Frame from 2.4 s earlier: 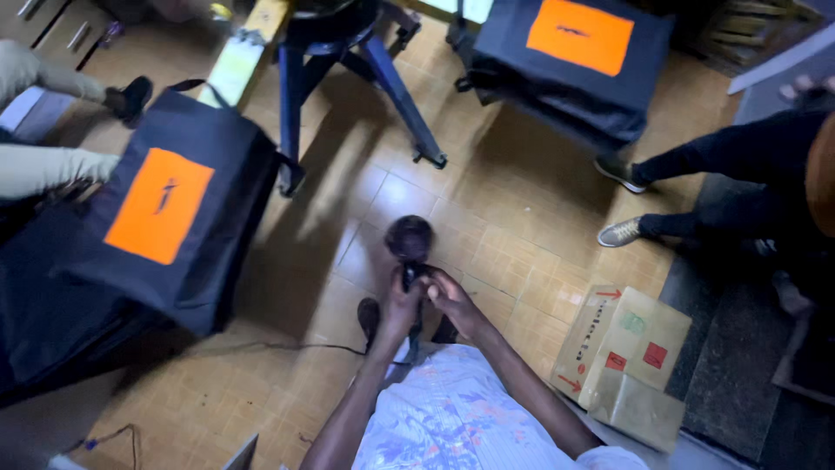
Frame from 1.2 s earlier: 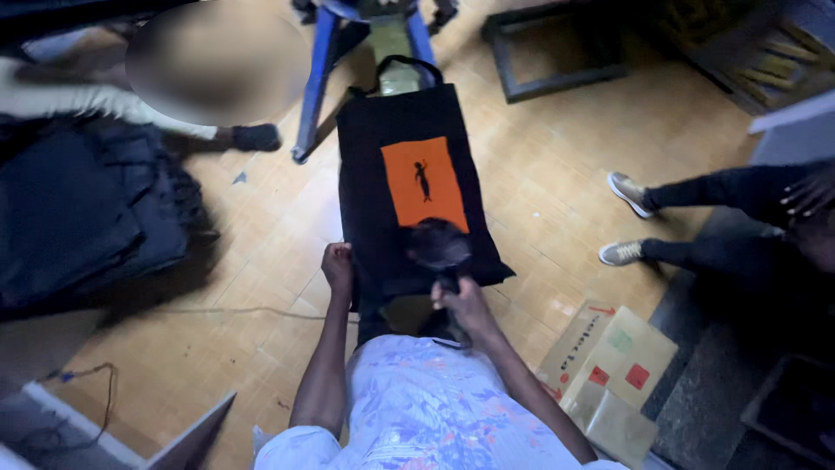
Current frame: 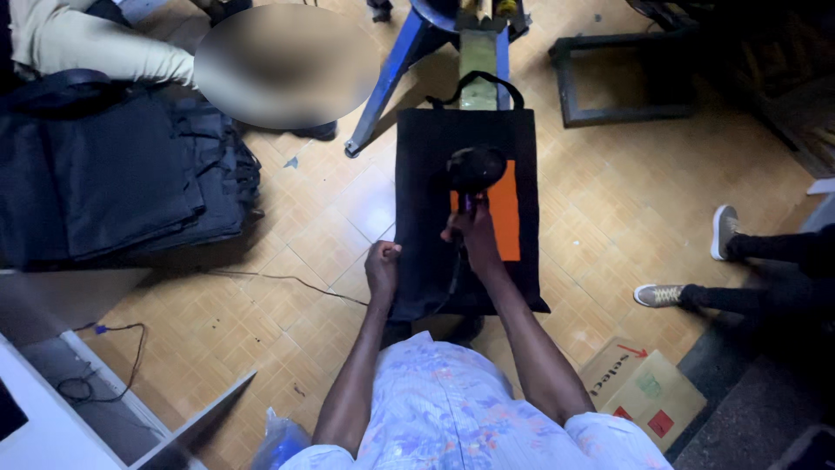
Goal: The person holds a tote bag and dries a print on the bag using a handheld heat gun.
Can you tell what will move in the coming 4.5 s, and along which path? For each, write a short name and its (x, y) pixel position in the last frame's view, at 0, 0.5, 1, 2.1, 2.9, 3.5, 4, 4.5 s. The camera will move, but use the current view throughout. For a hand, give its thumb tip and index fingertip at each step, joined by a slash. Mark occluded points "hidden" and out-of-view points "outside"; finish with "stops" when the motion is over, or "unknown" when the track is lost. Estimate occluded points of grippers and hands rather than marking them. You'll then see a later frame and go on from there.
black handheld heat gun (hair dryer): (475, 175) (490, 192) (512, 266) (453, 165) (525, 251) (510, 281) (518, 262) (440, 262)
left hand: (400, 244)/(397, 247) (394, 244)/(392, 247) (391, 242)/(392, 244) (392, 245)/(392, 246) (391, 244)/(389, 244) (380, 241)/(380, 239) (391, 277)/(390, 275) (464, 287)/(461, 283)
right hand: (446, 218)/(458, 209) (466, 234)/(476, 223) (496, 314)/(498, 305) (440, 213)/(452, 192) (501, 285)/(503, 286) (496, 324)/(503, 314) (494, 306)/(504, 294) (535, 267)/(538, 257)

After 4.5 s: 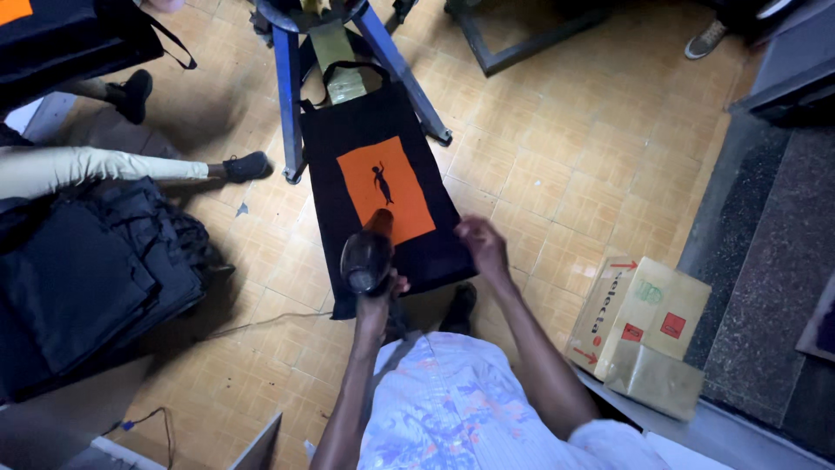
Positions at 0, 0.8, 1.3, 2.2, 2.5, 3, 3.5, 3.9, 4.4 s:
black handheld heat gun (hair dryer): (368, 258) (383, 250) (345, 246) (387, 241) (395, 225) (456, 222) (421, 237) (450, 230) (402, 187)
black tote bag with orange print: (385, 196) (393, 195) (81, 73) stops
black tote bag with orange print: hidden hidden hidden (562, 76) (562, 76) (562, 76) (352, 186) (365, 192) (356, 198)
left hand: (397, 274)/(397, 270) (405, 271)/(405, 265) (370, 258)/(375, 269) (412, 264)/(401, 260) (417, 241)/(427, 262) (460, 279)/(439, 239) (357, 261)/(343, 258) (354, 255)/(359, 256) (343, 265)/(343, 267)
right hand: (462, 228)/(461, 218) (471, 221)/(472, 221) (436, 245)/(436, 241) (506, 256)/(507, 250) (542, 234)/(546, 228) (436, 257)/(441, 242) (422, 279)/(424, 277) (447, 267)/(449, 263) (397, 226)/(402, 228)

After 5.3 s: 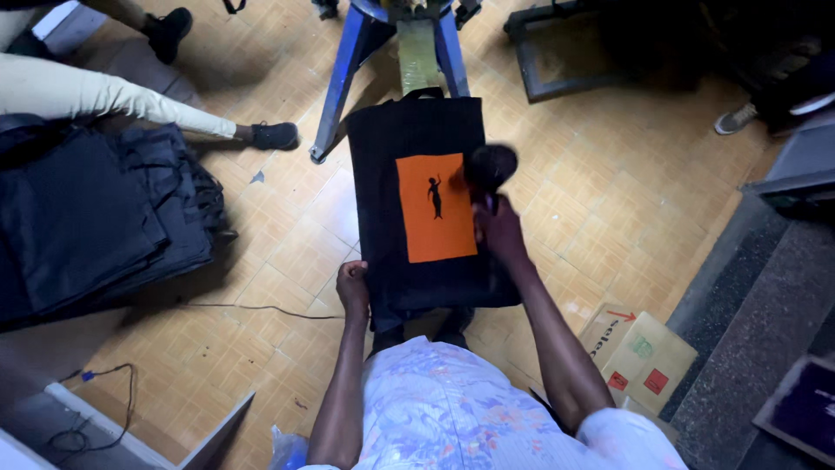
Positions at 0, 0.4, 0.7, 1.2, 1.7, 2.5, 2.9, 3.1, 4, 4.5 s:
black handheld heat gun (hair dryer): (488, 172) (514, 239) (452, 262) (492, 223) (472, 158) (454, 264) (418, 267) (429, 267) (447, 234) (455, 212)
black tote bag with orange print: (428, 206) (430, 210) (434, 208) (430, 208) (425, 208) (445, 208) (432, 206) (428, 205) (452, 209) (444, 214)
left hand: (363, 261)/(362, 262) (361, 260)/(360, 262) (362, 261)/(361, 262) (364, 263)/(363, 263) (365, 263)/(365, 264) (475, 285)/(474, 285) (440, 294)/(440, 293) (452, 293)/(451, 291) (468, 258)/(463, 266) (476, 241)/(471, 245)
right hand: (475, 204)/(484, 208) (495, 270)/(501, 273) (449, 297)/(456, 286) (478, 256)/(485, 254) (456, 192)/(467, 185) (461, 310)/(472, 285) (502, 255)/(506, 253) (499, 255)/(497, 252) (524, 258)/(525, 254) (513, 259)/(513, 255)

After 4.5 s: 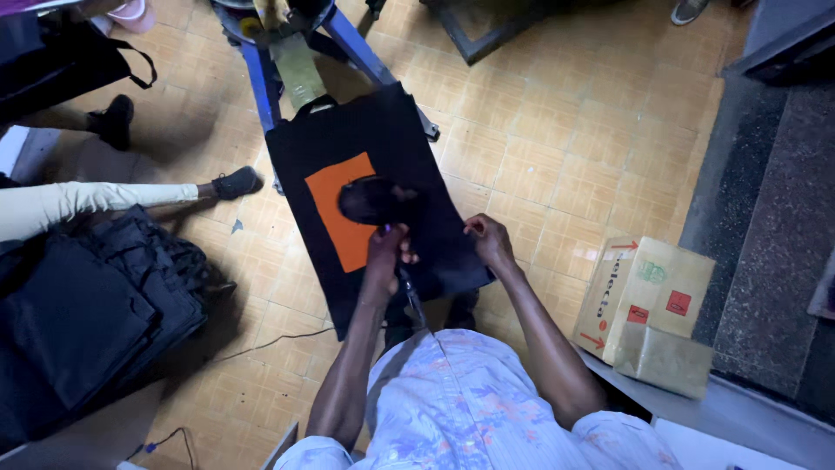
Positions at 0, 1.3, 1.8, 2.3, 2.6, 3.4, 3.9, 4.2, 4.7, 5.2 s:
black handheld heat gun (hair dryer): (374, 205) (502, 247) (519, 237) (389, 276) (358, 274) (358, 201) (328, 167) (322, 160) (354, 218) (398, 263)
black tote bag with orange print: (372, 209) (27, 79) stops
black tote bag with orange print: hidden (511, 78) (447, 159) (371, 207) (362, 209) stops
rotating screen-printing carousel with blue legs: (274, 18) (274, 18) (269, 15) (281, 39) (273, 20) stops
left hand: (405, 226)/(403, 232) (472, 291)/(473, 262) (420, 223)/(425, 225) (317, 274)/(313, 270) (313, 274)/(307, 270) (315, 277)/(311, 273) (314, 278)/(311, 273) (311, 278)/(308, 272) stops
right hand: (465, 229)/(464, 225) (463, 276)/(468, 260) (489, 277)/(491, 281) (401, 310)/(410, 303) (369, 309)/(388, 309) (356, 239)/(369, 218) (329, 209)/(342, 190) (322, 198)/(332, 188) (352, 257)/(366, 247) (401, 298)/(404, 295)

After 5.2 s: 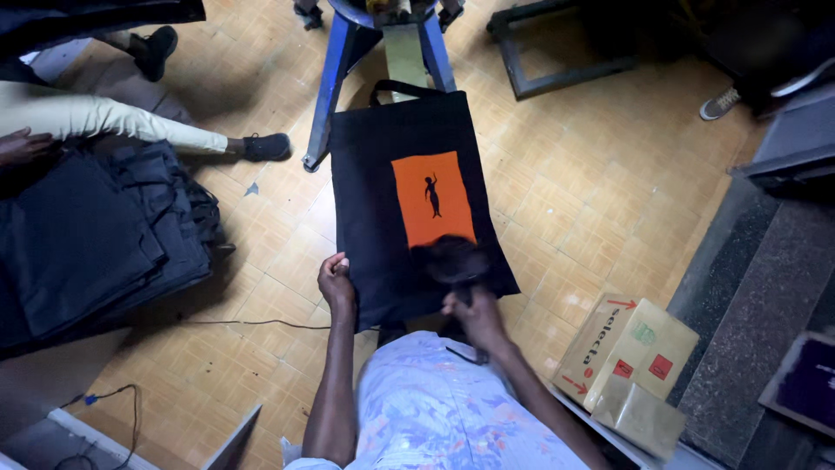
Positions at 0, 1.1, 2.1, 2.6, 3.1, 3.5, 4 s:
black handheld heat gun (hair dryer): (455, 265) (476, 260) (442, 239) (427, 191) (460, 165) (452, 145) (456, 187)
black tote bag with orange print: (417, 209) (435, 206) (432, 206) (440, 204) (452, 202) (463, 199) (467, 205)
left hand: (345, 259)/(342, 252) (475, 284)/(467, 280) (463, 262)/(456, 268) (448, 215)/(444, 222) (474, 193)/(467, 196) (469, 170)/(463, 178) (469, 215)/(463, 219)
right hand: (451, 299)/(453, 297) (477, 293)/(482, 293) (500, 246)/(503, 242) stops

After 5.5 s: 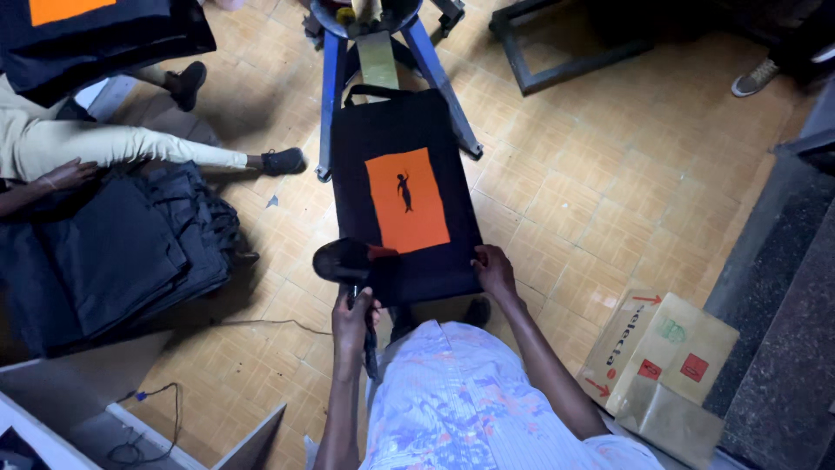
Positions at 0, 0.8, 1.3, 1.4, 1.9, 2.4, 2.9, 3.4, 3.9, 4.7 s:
black handheld heat gun (hair dryer): (347, 265) (542, 256) (636, 269) (640, 252) (554, 239) (427, 239) (414, 217) (391, 177) (360, 159) (424, 167)
black tote bag with orange print: hidden (736, 63) (736, 63) (736, 63) (478, 183) (416, 202) (412, 203) stops
black tote bag with orange print: (406, 198) (302, 175) stops
left hand: (370, 290)/(369, 292) (511, 319)/(513, 287) (476, 221)/(478, 217) (472, 215)/(474, 212) (439, 231)/(442, 224) (344, 251)/(347, 246) (343, 247)/(345, 243) (346, 249)/(347, 245) stops
right hand: (471, 259)/(476, 247) (502, 289)/(509, 274) (593, 292)/(592, 290) (594, 277)/(597, 268) (529, 277)/(531, 264) (428, 278)/(435, 284) (408, 259)/(407, 265) (380, 219)/(387, 214) (362, 195)/(374, 191) (419, 200)/(425, 196)

